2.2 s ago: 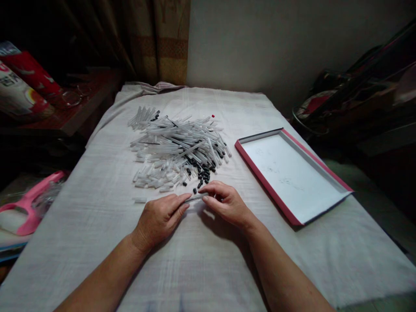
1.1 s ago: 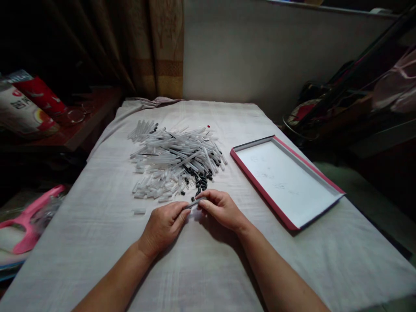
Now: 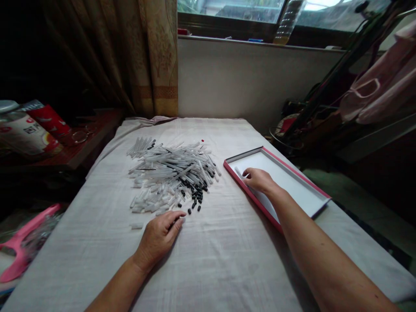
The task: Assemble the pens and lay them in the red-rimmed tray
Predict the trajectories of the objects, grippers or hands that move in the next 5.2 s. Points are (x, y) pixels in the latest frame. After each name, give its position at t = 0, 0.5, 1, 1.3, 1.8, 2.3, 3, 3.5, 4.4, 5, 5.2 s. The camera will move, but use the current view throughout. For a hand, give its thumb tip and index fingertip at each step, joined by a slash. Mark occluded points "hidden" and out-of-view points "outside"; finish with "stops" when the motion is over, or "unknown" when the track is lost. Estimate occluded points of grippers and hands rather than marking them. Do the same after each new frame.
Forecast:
translucent pen barrel: hidden hidden hidden (205, 174) (187, 203) (168, 215) (166, 211) (160, 211) (179, 213) (180, 218) (180, 217)
thin black ink refill: hidden hidden hidden hidden hidden hidden (200, 181) (210, 194) (217, 189) (211, 195) (203, 197)
left hand: (181, 220)/(185, 216) (181, 221)/(185, 217) (181, 222)/(186, 218) (181, 221)/(185, 219) (178, 216)/(180, 207) (165, 208)/(170, 213) (170, 213)/(174, 207) (162, 209)/(164, 207) (177, 220)/(179, 212) (178, 225)/(183, 213) (177, 225)/(183, 216)
right hand: (244, 180)/(242, 177) (234, 178)/(233, 173) (233, 177)/(232, 171) (209, 182)/(210, 183) (199, 203)/(194, 202) (197, 193)/(198, 193) (216, 175)/(215, 175) (226, 178)/(226, 179) (236, 176)/(236, 177) (229, 178)/(229, 178) (218, 183)/(216, 183)

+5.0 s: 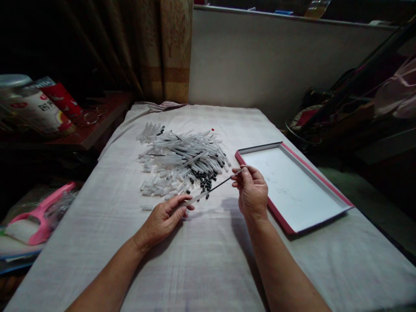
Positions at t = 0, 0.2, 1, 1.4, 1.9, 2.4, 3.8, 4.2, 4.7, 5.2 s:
translucent pen barrel: (188, 203) (189, 202) (184, 199) (186, 199) (187, 200) (189, 203) (187, 200) (186, 200) (186, 194) (178, 191)
left hand: (187, 210)/(191, 199) (186, 210)/(192, 202) (182, 203)/(186, 200) (182, 204)/(186, 200) (183, 206)/(188, 200) (185, 207)/(189, 203) (182, 205)/(187, 201) (182, 205)/(186, 201) (180, 201)/(177, 191) (168, 191)/(165, 188)
right hand: (242, 167)/(241, 168) (231, 172)/(228, 171) (209, 197)/(206, 195) (207, 193)/(204, 189) (205, 197)/(199, 195) (203, 195)/(209, 209) (203, 198)/(201, 194) (204, 198)/(200, 194) (208, 190)/(206, 193) (202, 191)/(205, 198)

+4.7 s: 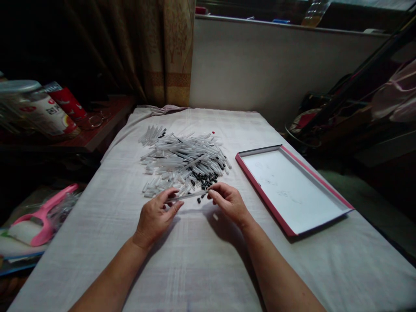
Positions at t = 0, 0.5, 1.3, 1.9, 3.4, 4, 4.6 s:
translucent pen barrel: (188, 196) (180, 192) (174, 191) (157, 190) (193, 204) (193, 208) (193, 200)
small black end plug: (209, 191) (204, 194) (195, 199) hidden hidden hidden hidden
clear pen cap: hidden hidden hidden (186, 183) (205, 200) (201, 206) (203, 193)
left hand: (182, 202)/(179, 193) (170, 192)/(167, 190) (161, 187)/(157, 185) (162, 186)/(166, 188) (191, 213)/(195, 205) (191, 214)/(195, 211) (191, 207)/(194, 202)
right hand: (209, 192)/(208, 195) (203, 193)/(206, 200) (193, 196)/(197, 206) (191, 185)/(185, 184) (205, 198)/(204, 197) (202, 205)/(199, 206) (199, 197)/(199, 198)

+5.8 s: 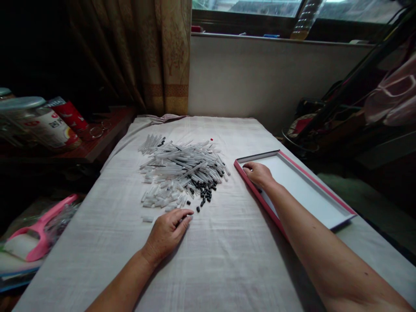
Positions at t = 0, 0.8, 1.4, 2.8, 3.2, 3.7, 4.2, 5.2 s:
translucent pen barrel: (248, 172) (250, 182) stops
translucent pen barrel: hidden (201, 167) (192, 215) (180, 209) (180, 208) (181, 208) (184, 210) (184, 211)
thin black ink refill: hidden hidden hidden hidden (206, 186) (212, 197) (208, 202) hidden
left hand: (188, 218)/(193, 215) (186, 215)/(188, 227) (188, 221)/(190, 218) (182, 214)/(182, 209) (180, 213)/(183, 205) (181, 213)/(183, 204) (183, 215)/(186, 207) (184, 216)/(186, 207)
right hand: (244, 169)/(242, 169) (202, 169)/(201, 169) (200, 215)/(193, 214) (203, 189)/(203, 191) (225, 191)/(221, 189) (235, 188)/(230, 189) (227, 190)/(224, 191) (204, 215)/(200, 211)

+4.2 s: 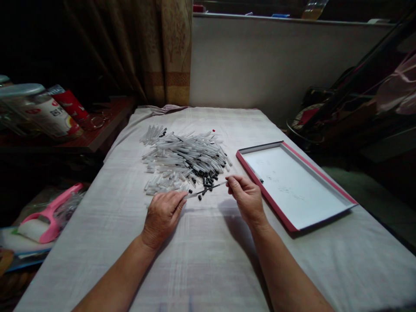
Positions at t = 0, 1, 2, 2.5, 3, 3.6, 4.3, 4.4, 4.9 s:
translucent pen barrel: (185, 197) (185, 198) (188, 199) (191, 202) (190, 201) (190, 202) (191, 203) (191, 203) (193, 181)
small black end plug: hidden (204, 198) (200, 195) (203, 202) (204, 199) (204, 199) (204, 202) (202, 202) (211, 187)
left hand: (185, 201)/(187, 194) (185, 202)/(187, 194) (187, 204)/(190, 197) (189, 206)/(192, 200) (188, 206)/(191, 200) (188, 206)/(191, 200) (190, 207)/(192, 201) (190, 206)/(192, 201) (183, 198)/(185, 195)
right hand: (229, 178)/(225, 179) (205, 202)/(201, 198) (201, 200)/(197, 196) (203, 198)/(204, 210) (203, 203)/(201, 199) (203, 204)/(201, 200) (203, 203)/(203, 208) (203, 202)/(203, 210) (213, 187)/(211, 196)

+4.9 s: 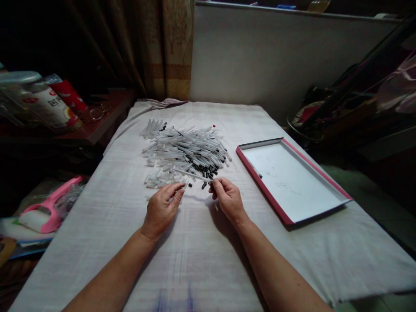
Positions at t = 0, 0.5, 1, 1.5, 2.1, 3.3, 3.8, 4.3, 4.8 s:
translucent pen barrel: (194, 175) (166, 180) (183, 191) (196, 195) (196, 199) (259, 162) (254, 161) stops
small black end plug: (211, 181) hidden hidden hidden hidden (266, 176) stops
clear pen cap: hidden (188, 179) (203, 182) (210, 190) (206, 196) hidden hidden hidden hidden
translucent pen barrel: hidden hidden hidden hidden hidden hidden hidden (215, 158) (216, 172)
left hand: (184, 191)/(185, 188) (170, 179)/(173, 184) (187, 194)/(189, 188) (195, 203)/(199, 195) (195, 205)/(197, 201) (187, 193)/(190, 196) (188, 193)/(191, 197) (188, 194)/(191, 198) (190, 199)/(195, 193)
right hand: (213, 180)/(211, 190) (187, 184)/(189, 183) (201, 183)/(204, 181) (211, 192)/(210, 190) (205, 197)/(204, 199) (251, 151)/(252, 151) (247, 151)/(245, 151) (215, 159)/(217, 162) (227, 174)/(224, 179)

